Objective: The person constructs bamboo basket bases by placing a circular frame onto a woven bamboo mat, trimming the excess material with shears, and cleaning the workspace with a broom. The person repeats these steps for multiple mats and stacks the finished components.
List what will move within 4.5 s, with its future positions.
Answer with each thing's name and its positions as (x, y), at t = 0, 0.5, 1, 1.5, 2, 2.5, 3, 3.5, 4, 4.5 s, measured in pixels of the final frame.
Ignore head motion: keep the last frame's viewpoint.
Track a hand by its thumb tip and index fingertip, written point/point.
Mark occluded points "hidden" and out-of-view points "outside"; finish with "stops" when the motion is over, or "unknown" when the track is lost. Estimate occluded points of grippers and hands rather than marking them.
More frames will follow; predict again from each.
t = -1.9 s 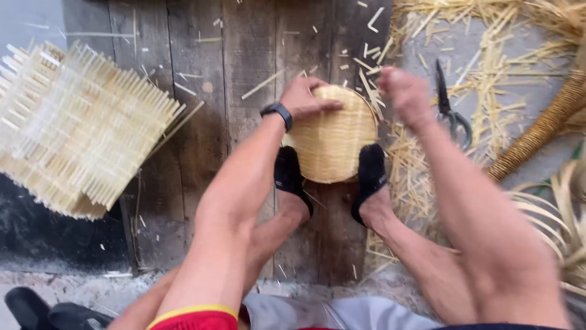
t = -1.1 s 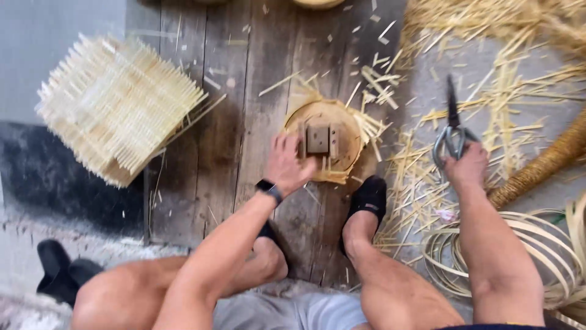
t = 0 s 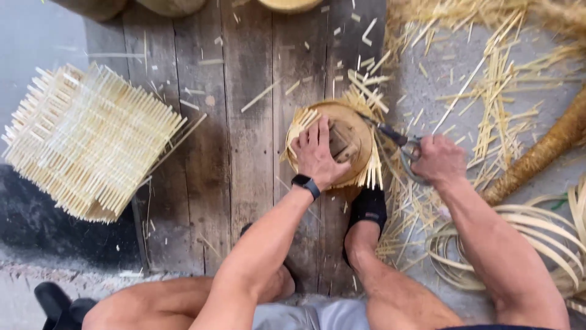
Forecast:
round woven bamboo basket tray: (331, 144) (336, 143) (341, 144) (344, 143) (340, 141) stops
metal shears with gray handles: (404, 143) (405, 135) (400, 129) (401, 126) (409, 134) (399, 124) stops
left hand: (348, 159)/(323, 115) (345, 170)/(349, 117) (356, 160)/(334, 112) (359, 158)/(336, 111) (348, 164)/(348, 109) (357, 160)/(321, 108) (343, 170)/(339, 107) (355, 164)/(334, 107) (348, 156)/(332, 105) (335, 159)/(348, 109)
right hand: (412, 148)/(426, 145) (407, 143)/(428, 139) (404, 145)/(426, 133) (412, 137)/(428, 128) (415, 134)/(430, 135) (413, 133)/(425, 132) (410, 135)/(427, 129) (413, 134)/(428, 131) (411, 134)/(427, 130) (405, 137)/(426, 126)

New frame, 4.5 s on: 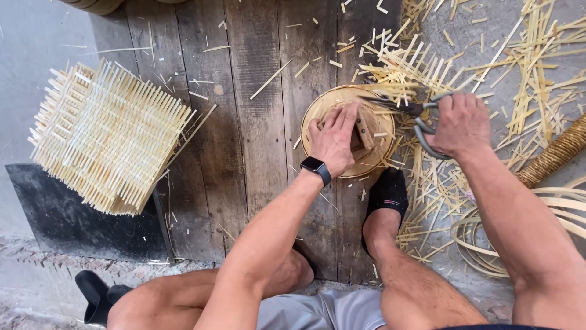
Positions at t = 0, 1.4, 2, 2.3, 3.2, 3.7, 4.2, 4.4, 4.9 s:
round woven bamboo basket tray: (349, 131) (351, 141) (340, 125) (350, 132) (355, 141) (355, 142) (356, 111) (354, 123) (357, 122)
round wooden mold with block base: (350, 131) (352, 142) (342, 125) (349, 133) (352, 143) (352, 143) (355, 112) (351, 124) (380, 126)
metal shears with gray handles: (417, 110) (427, 118) (488, 167) (500, 103) (482, 101) stops
left hand: (344, 153)/(355, 99) (360, 174)/(381, 141) (365, 140)/(333, 90) (349, 105)/(327, 87) (333, 93)/(329, 93) (318, 119)/(311, 117) (322, 136)/(324, 134) (332, 155)/(329, 147) (345, 159)/(335, 126)
right hand: (422, 123)/(446, 109) (423, 129)/(447, 131) (486, 171)/(497, 167) (480, 128)/(508, 126) (393, 152)/(401, 142) (394, 149)/(398, 142) (388, 141)/(386, 140) (391, 149)/(386, 150) (376, 144)/(402, 116)

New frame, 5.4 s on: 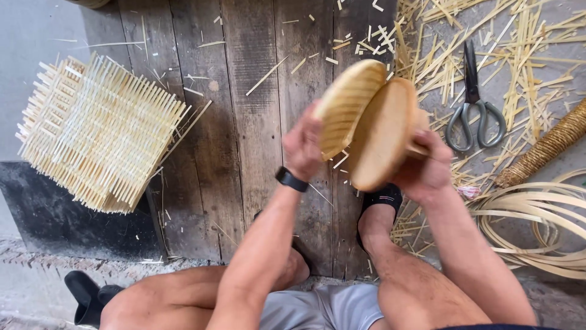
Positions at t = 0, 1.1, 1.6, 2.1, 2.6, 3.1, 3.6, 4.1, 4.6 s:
round woven bamboo basket tray: (348, 108) (378, 117) outside outside outside stops
round wooden mold with block base: (389, 135) (458, 134) (451, 134) (446, 128) (449, 122) (343, 140) (336, 141) hidden hidden
square woven bamboo mat: (104, 131) (104, 131) (104, 131) (104, 131) (104, 131) (104, 131) (105, 159) (334, 130) (338, 123)
left hand: (315, 126)/(319, 107) (378, 174)/(388, 156) outside outside (317, 23)/outside (304, 118)/(299, 105) (153, 160)/(142, 147) (333, 202)/(341, 172) (291, 135)/(288, 129)
right hand: (418, 137)/(393, 124) (426, 143)/(501, 127) (428, 148)/(501, 127) (425, 146)/(495, 122) (438, 136)/(486, 117) (402, 119)/(389, 127) (393, 138)/(390, 137) (380, 146)/(386, 130) (380, 143)/(396, 126)

